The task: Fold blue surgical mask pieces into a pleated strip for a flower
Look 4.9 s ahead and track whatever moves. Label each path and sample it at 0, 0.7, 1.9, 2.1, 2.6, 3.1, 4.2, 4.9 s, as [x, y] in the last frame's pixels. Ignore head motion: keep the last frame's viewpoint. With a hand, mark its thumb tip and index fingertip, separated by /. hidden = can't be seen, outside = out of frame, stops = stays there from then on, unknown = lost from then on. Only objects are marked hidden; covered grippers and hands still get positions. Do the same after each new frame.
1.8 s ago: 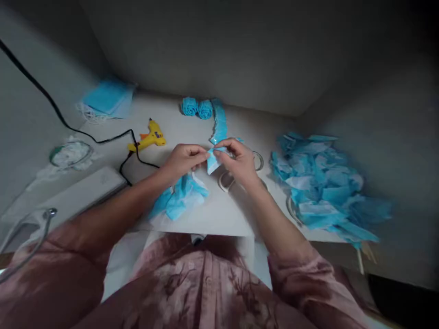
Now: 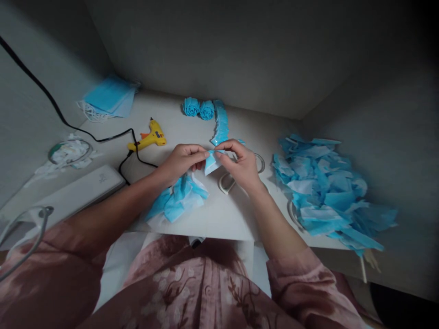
small folded blue mask piece: [212, 162] [210, 162] [210, 155] [212, 155] [214, 153] [211, 154] [216, 149] [210, 145]
left hand: [212, 155]/[205, 163] [211, 151]/[206, 160] [209, 149]/[206, 155] [209, 150]/[207, 155] [212, 150]/[206, 156] [211, 151]/[205, 156] [212, 149]/[209, 157] [208, 148]/[200, 155]
right hand: [216, 153]/[214, 151] [221, 156]/[210, 155] [217, 148]/[211, 137] [213, 153]/[210, 138] [212, 151]/[211, 139] [210, 154]/[208, 141] [213, 151]/[217, 131] [212, 158]/[208, 153]

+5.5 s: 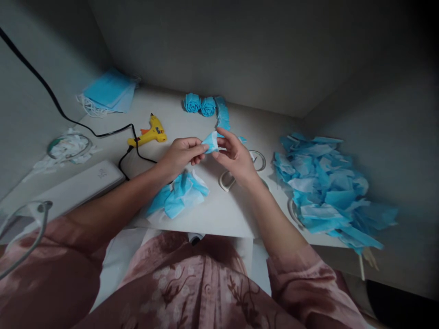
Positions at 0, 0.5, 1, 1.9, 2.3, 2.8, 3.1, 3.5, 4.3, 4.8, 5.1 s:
small folded blue mask piece: [211, 143] [206, 139] [209, 141] [211, 145] [213, 143] [211, 149] [212, 156] [212, 154] [210, 154] [210, 149] [213, 148]
left hand: [212, 147]/[203, 154] [205, 140]/[197, 148] [209, 145]/[200, 152] [212, 150]/[203, 157] [213, 150]/[204, 156] [212, 156]/[204, 159] [214, 161]/[204, 162] [214, 156]/[207, 159] [211, 155]/[205, 158] [210, 152]/[204, 156] [210, 148]/[206, 157]
right hand: [211, 153]/[214, 130] [214, 154]/[214, 133] [213, 154]/[207, 153] [213, 148]/[213, 137] [213, 148]/[215, 129] [216, 147]/[211, 138] [215, 149]/[216, 149] [220, 150]/[210, 151] [220, 150]/[209, 150] [217, 145]/[217, 153] [218, 147]/[219, 152]

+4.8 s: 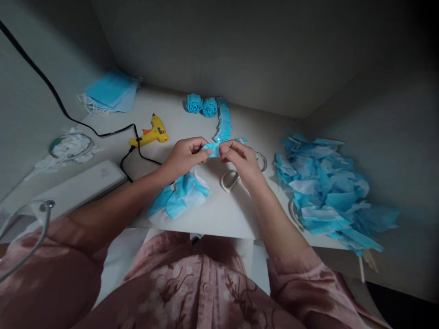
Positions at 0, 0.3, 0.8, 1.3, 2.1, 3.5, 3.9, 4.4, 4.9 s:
right hand: [220, 146]/[220, 154] [220, 148]/[221, 153] [218, 149]/[220, 153] [256, 125]/[248, 126] [215, 149]/[217, 148] [229, 149]/[216, 141] [219, 153]/[219, 156] [222, 154]/[225, 159] [220, 156]/[222, 161]

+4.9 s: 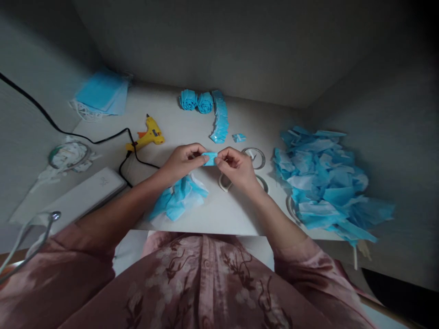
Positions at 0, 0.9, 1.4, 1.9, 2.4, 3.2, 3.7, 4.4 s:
right hand: [215, 159]/[218, 163] [237, 141]/[232, 141] [259, 151]/[255, 152] [252, 151]/[252, 153] [262, 141]/[260, 146] [224, 160]/[222, 160] [211, 161]/[214, 161] [211, 157]/[213, 159]

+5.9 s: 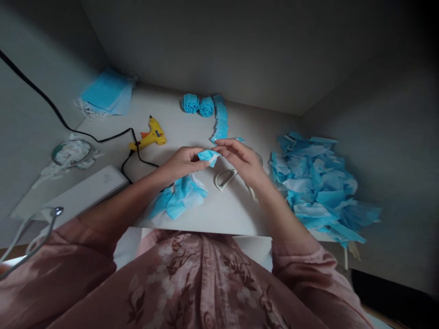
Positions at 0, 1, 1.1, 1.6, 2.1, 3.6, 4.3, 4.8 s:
left hand: [211, 165]/[209, 163] [213, 159]/[207, 168] [212, 155]/[206, 168] [206, 145]/[207, 155] [208, 157]/[208, 157] [210, 155]/[206, 161] [211, 157]/[206, 164] [206, 153]/[202, 161]
right hand: [221, 150]/[215, 143] [216, 159]/[214, 155] [215, 160]/[214, 153] [216, 162]/[215, 150] [225, 151]/[216, 149] [220, 158]/[218, 157] [215, 162]/[214, 164] [210, 166]/[211, 168]

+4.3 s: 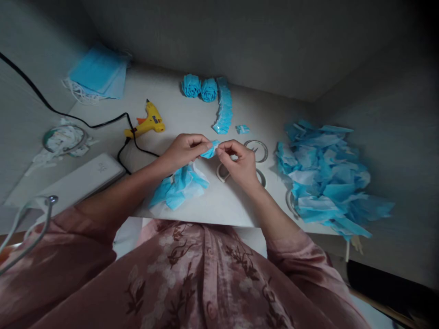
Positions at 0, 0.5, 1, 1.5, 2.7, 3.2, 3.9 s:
left hand: [213, 145]/[208, 153] [207, 141]/[203, 149] [210, 137]/[206, 148] [214, 144]/[210, 152] [211, 149]/[205, 153] [216, 160]/[210, 161] [216, 162]/[211, 162]
right hand: [217, 151]/[216, 153] [212, 155]/[212, 157] [217, 151]/[217, 147] [218, 150]/[218, 148] [225, 147]/[220, 144] [217, 149]/[215, 145] [216, 151]/[218, 151]

